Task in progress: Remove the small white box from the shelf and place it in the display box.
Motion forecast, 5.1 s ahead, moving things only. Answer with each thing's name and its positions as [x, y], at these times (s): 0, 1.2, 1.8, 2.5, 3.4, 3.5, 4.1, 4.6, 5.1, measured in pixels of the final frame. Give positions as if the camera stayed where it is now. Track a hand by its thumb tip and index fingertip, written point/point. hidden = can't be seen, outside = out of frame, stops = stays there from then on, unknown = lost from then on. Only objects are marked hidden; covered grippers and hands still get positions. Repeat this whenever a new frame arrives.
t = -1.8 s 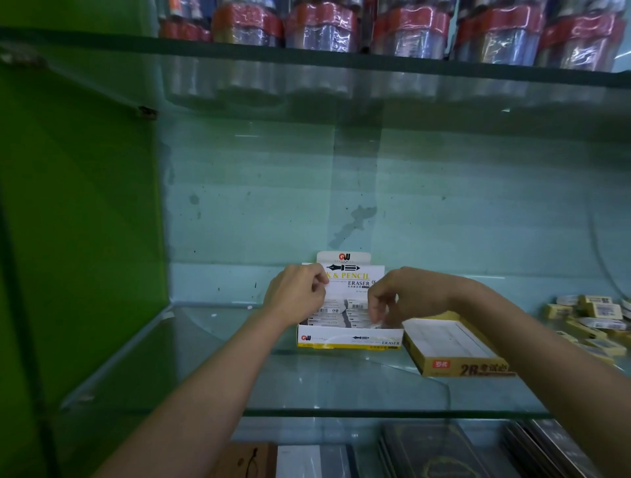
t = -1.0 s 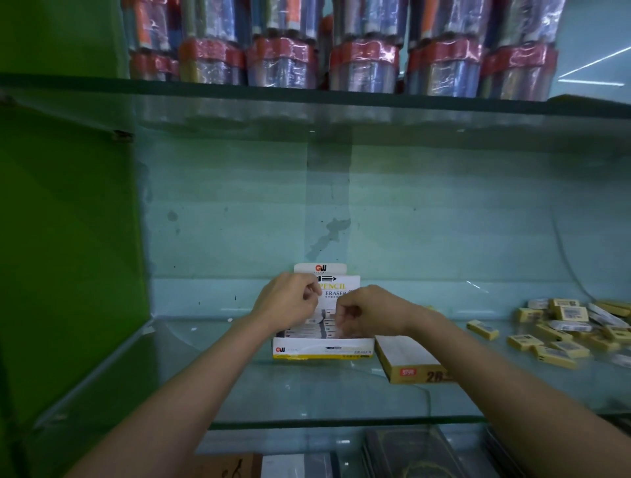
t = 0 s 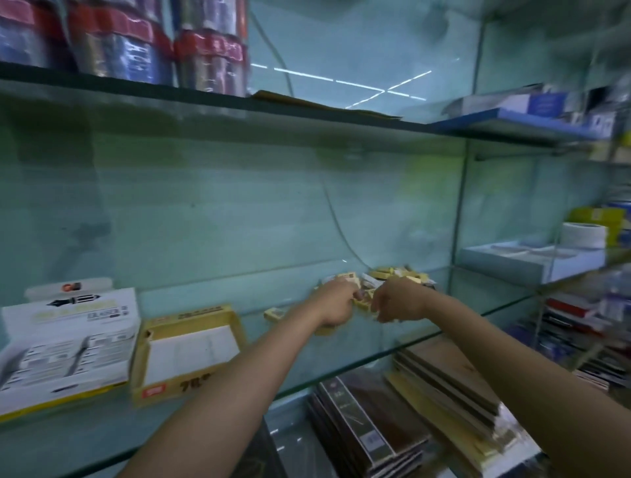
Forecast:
white sleeved eraser with grey tip: hidden [239, 274] [72, 331] [74, 365] [70, 365] [70, 365] [66, 347] [77, 335] [108, 347]
white sleeved eraser with grey tip: hidden [246, 288] [97, 341] [102, 359] [83, 365] [82, 364] [103, 358] stops
left hand: [346, 299]/[361, 296] [221, 281]/[230, 275] [27, 347]/[45, 332] [45, 380]/[47, 367] [52, 374]/[51, 363] [52, 376]/[51, 364] [53, 356]/[51, 344] [42, 349]/[40, 335] [27, 362]/[29, 353]
right hand: [379, 316]/[372, 311] [248, 302]/[245, 277] [98, 343]/[114, 318] [103, 361]/[102, 354] [105, 365]/[92, 372] [107, 365]/[87, 377] [89, 340]/[75, 347] [92, 335]/[86, 328] [114, 336]/[109, 336]

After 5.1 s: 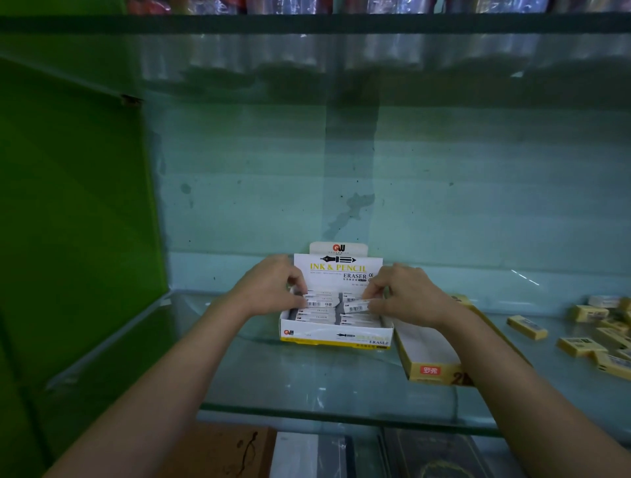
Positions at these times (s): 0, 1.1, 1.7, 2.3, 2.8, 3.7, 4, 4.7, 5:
white sleeved eraser with grey tip: [602, 302] [602, 302] hidden hidden [613, 265] [359, 280] [339, 315] [320, 301] [320, 301]
white sleeved eraser with grey tip: hidden hidden hidden hidden outside [393, 261] [355, 303] [349, 313] [330, 312]
left hand: [305, 300]/[306, 294] [327, 291]/[327, 280] [600, 313]/[596, 311] [620, 299]/[617, 294] [612, 273]/[593, 279] [347, 287]/[354, 287] [330, 318]/[337, 313] [317, 275]/[333, 282] [304, 278]/[324, 281]
right hand: [367, 299]/[360, 297] [380, 282]/[381, 288] [624, 307]/[608, 310] outside outside [388, 277]/[399, 283] [355, 301]/[363, 305] [367, 310]/[352, 303] [390, 298]/[364, 297]

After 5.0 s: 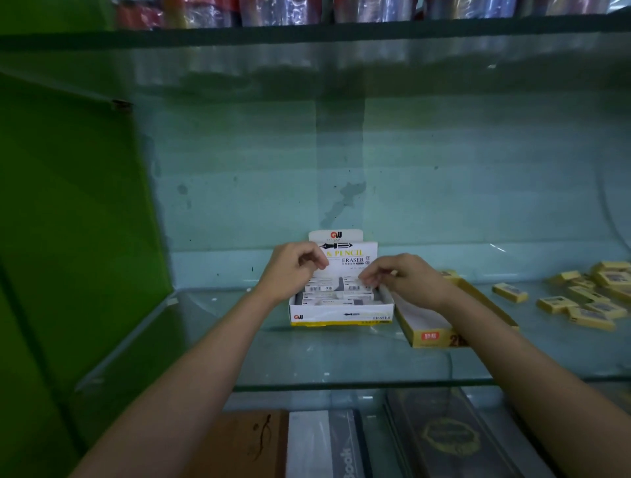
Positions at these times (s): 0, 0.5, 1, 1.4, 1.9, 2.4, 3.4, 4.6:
white sleeved eraser with grey tip: [333, 296] [342, 296] [318, 280] [314, 287] [323, 292] [318, 290] [345, 292] [355, 291]
left hand: [305, 266]/[325, 267] [302, 271]/[321, 272] [292, 260]/[313, 256] [295, 261]/[312, 260] [290, 261]/[310, 261] [289, 257]/[306, 257] [296, 261]/[316, 263] [289, 261]/[294, 274]
right hand: [387, 277]/[364, 279] [351, 300]/[340, 291] [327, 279]/[327, 273] [324, 289]/[322, 286] [328, 280]/[324, 284] [329, 285]/[325, 284] [360, 284]/[358, 283] [368, 288]/[364, 288]

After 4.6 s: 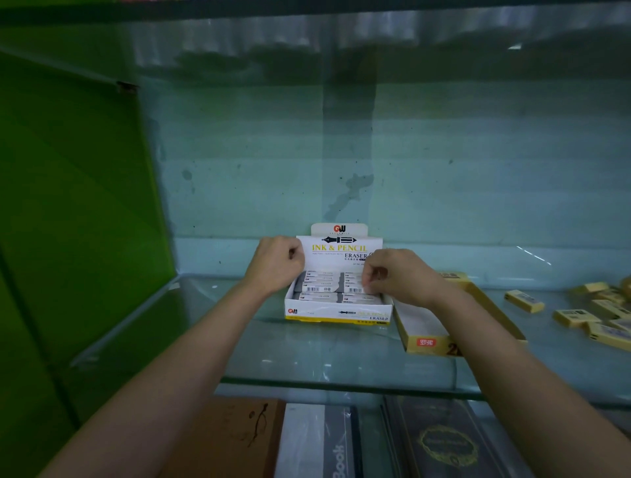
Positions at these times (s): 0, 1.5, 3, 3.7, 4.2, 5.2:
white sleeved eraser with grey tip: hidden hidden [585, 232] [348, 254] [319, 276] [307, 275]
white sleeved eraser with grey tip: hidden hidden [589, 253] [378, 260] [351, 273] [334, 273]
left hand: [290, 254]/[294, 266] [607, 280]/[614, 296] [528, 243]/[523, 239] [330, 265]/[327, 256] [309, 278]/[313, 267] [287, 258]/[303, 260]
right hand: [369, 286]/[364, 285] outside/[625, 290] [588, 239]/[581, 249] [380, 253]/[368, 250] [352, 265]/[346, 264] [344, 266]/[335, 266]

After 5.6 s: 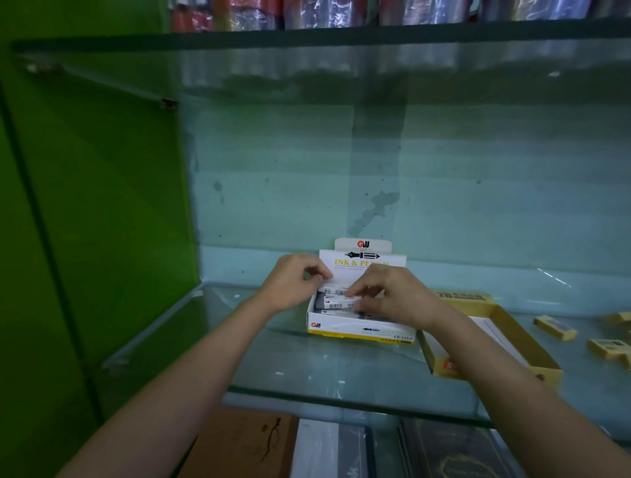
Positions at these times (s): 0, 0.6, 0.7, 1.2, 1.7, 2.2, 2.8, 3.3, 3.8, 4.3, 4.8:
white sleeved eraser with grey tip: [334, 291] [334, 291] [342, 290] [355, 276] [359, 274] [378, 311] [384, 314] stops
left hand: [316, 277]/[328, 278] [307, 275]/[327, 278] [305, 276]/[326, 278] [341, 275]/[344, 266] [357, 293]/[355, 280] [320, 275]/[329, 276] [355, 273]/[361, 274] [519, 281]/[524, 281] outside outside outside
right hand: [354, 304]/[345, 294] [353, 313]/[355, 310] [363, 294]/[359, 299] [367, 279]/[371, 293] [357, 285]/[366, 282] [382, 311]/[387, 303] [409, 288]/[402, 289] [556, 298]/[544, 296] outside outside outside

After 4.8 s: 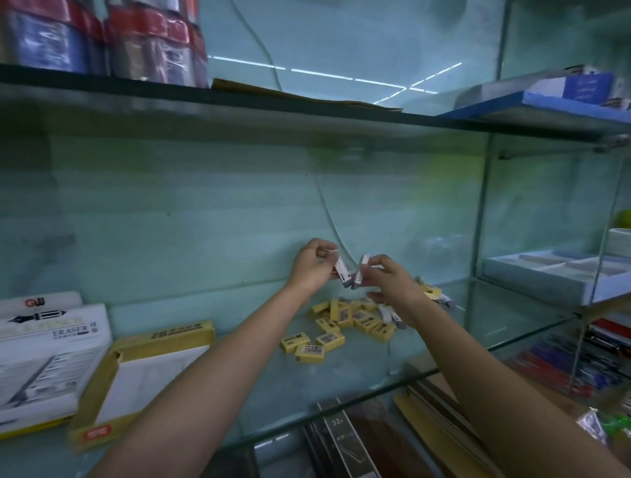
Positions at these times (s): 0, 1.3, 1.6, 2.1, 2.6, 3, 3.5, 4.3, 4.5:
white sleeved eraser with grey tip: [343, 272] outside outside outside outside outside outside hidden hidden
white sleeved eraser with grey tip: [361, 271] [32, 317] [47, 322] [42, 376] [35, 368] [30, 379] [50, 365] outside outside
left hand: [333, 254]/[337, 249] [40, 357]/[49, 335] [14, 365]/[36, 346] outside outside outside outside outside outside
right hand: [362, 265]/[362, 268] [28, 335]/[39, 326] [45, 338]/[54, 328] [90, 338]/[59, 344] [33, 373]/[11, 357] [42, 374]/[20, 371] [59, 346]/[48, 353] outside outside

